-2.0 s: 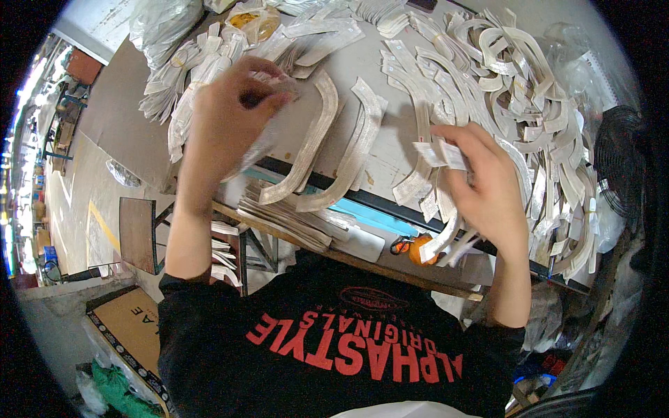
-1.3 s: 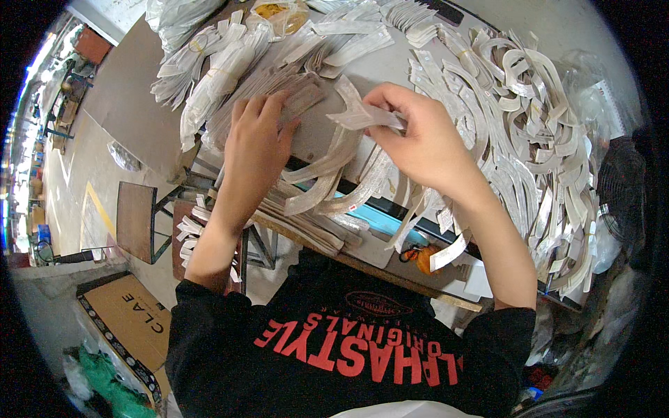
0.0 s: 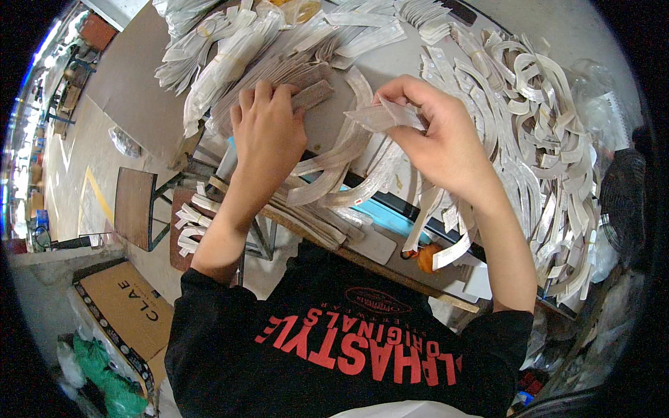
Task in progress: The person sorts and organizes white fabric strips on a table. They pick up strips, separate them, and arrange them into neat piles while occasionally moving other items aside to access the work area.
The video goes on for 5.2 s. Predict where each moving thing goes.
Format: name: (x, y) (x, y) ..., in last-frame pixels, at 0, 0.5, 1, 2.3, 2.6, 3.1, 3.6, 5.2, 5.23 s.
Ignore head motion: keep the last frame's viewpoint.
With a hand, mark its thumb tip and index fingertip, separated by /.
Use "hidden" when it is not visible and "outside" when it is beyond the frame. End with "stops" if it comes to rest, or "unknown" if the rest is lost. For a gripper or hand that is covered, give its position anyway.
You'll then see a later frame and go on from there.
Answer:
small folded bunch of beige fabric strips: (385, 117) (387, 69) (349, 57) hidden hidden (391, 200) (398, 203) (486, 136) (483, 136)
stack of curved beige fabric strips: (341, 162) (341, 162) (341, 162) (366, 127) (360, 138) (362, 136) (374, 127) (376, 138) (376, 138)
stack of curved whitish fabric strips: (380, 172) (380, 172) (380, 172) (405, 133) (408, 127) (401, 147) (402, 148) (404, 157) (404, 157)
thin bunch of curved beige fabric strips: (326, 157) (332, 124) (318, 115) (333, 109) (333, 106) (343, 103) (339, 120) stops
left hand: (295, 111)/(290, 92) (312, 120)/(308, 106) (288, 142)/(279, 125) (309, 147)/(319, 122) (314, 145)/(325, 120) (325, 146)/(341, 122) (354, 159)/(372, 138) (264, 113)/(268, 90) (262, 113)/(265, 91)
right hand: (389, 127)/(381, 99) (367, 80)/(365, 84) (352, 69)/(356, 72) (379, 181)/(370, 162) (397, 182)/(384, 152) (418, 194)/(403, 163) (423, 198)/(408, 168) (495, 149)/(501, 130) (491, 150)/(497, 130)

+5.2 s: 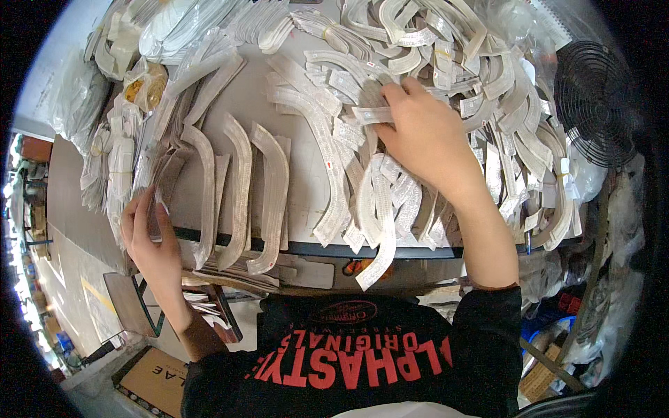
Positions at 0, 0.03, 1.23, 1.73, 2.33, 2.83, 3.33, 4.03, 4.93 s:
small folded bunch of beige fabric strips: (373, 115) (370, 116) (440, 52) (395, 84) (401, 87) (497, 43) (539, 55) (582, 63) (248, 289)
curved white fabric strip: hidden hidden hidden hidden hidden (172, 169) (173, 168) (174, 182) (204, 270)
left hand: (157, 207)/(151, 187) (157, 208)/(150, 188) (161, 210)/(149, 185) (159, 209)/(150, 187) (160, 209)/(150, 186) (165, 209)/(153, 186) (168, 203)/(162, 182) (171, 201)/(169, 187) (243, 297)/(246, 282)
right hand: (388, 124)/(390, 97) (386, 127)/(387, 99) (429, 60)/(439, 50) (396, 98)/(390, 70) (407, 103)/(397, 75) (480, 40)/(482, 18) (561, 42)/(551, 33) (550, 32)/(539, 21) (250, 276)/(240, 258)

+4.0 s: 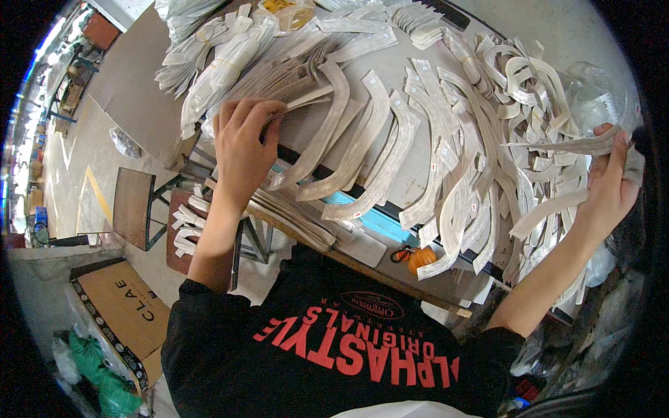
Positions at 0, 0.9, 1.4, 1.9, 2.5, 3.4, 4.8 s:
small folded bunch of beige fabric strips: (625, 163) (328, 232) (490, 256) (529, 240) (497, 101) (448, 104) (484, 105)
curved white fabric strip: (301, 100) (310, 181) (161, 151) (154, 139) (156, 138) stops
glossy white curved fabric strip: hidden hidden hidden hidden hidden (439, 161) (453, 149)
left hand: (271, 119)/(280, 105) (311, 240)/(318, 227) (150, 135)/(153, 128) (152, 120)/(142, 122) (168, 100)/(165, 97) (252, 116)/(255, 97) (366, 66)/(371, 52)
right hand: (613, 137)/(609, 127) (337, 219)/(341, 198) (452, 227)/(445, 219) (513, 217)/(501, 220) (483, 103)/(478, 100) (441, 114)/(445, 99) (472, 108)/(481, 88)

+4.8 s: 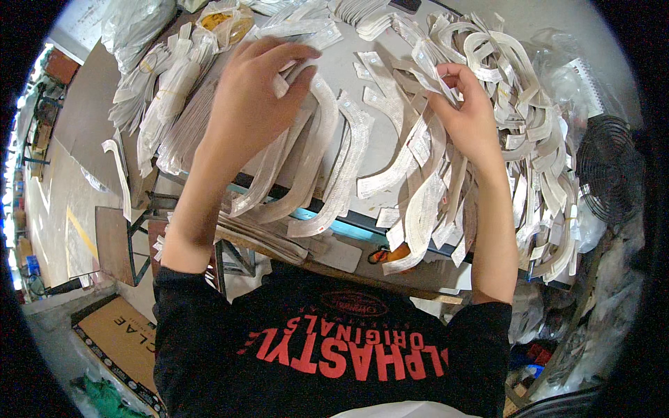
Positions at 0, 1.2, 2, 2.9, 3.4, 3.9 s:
small folded bunch of beige fabric strips: (444, 90) (488, 70) (580, 211) (549, 231) (544, 268) (381, 332)
glossy white curved fabric strip: (416, 141) (435, 104) (496, 208) (479, 227) (473, 260) (349, 315)
curved beige fabric strip: hidden hidden (232, 112) (238, 111) (233, 122) (338, 260)
left hand: (307, 71)/(312, 55) (446, 27)/(444, 5) (212, 133)/(212, 114) (216, 136)/(223, 117) (206, 135)/(209, 114) (330, 278)/(326, 256)
right hand: (431, 95)/(438, 72) (469, 69)/(480, 39) (542, 179)/(550, 156) (511, 202)/(518, 182) (505, 238)/(513, 216) (361, 305)/(366, 283)

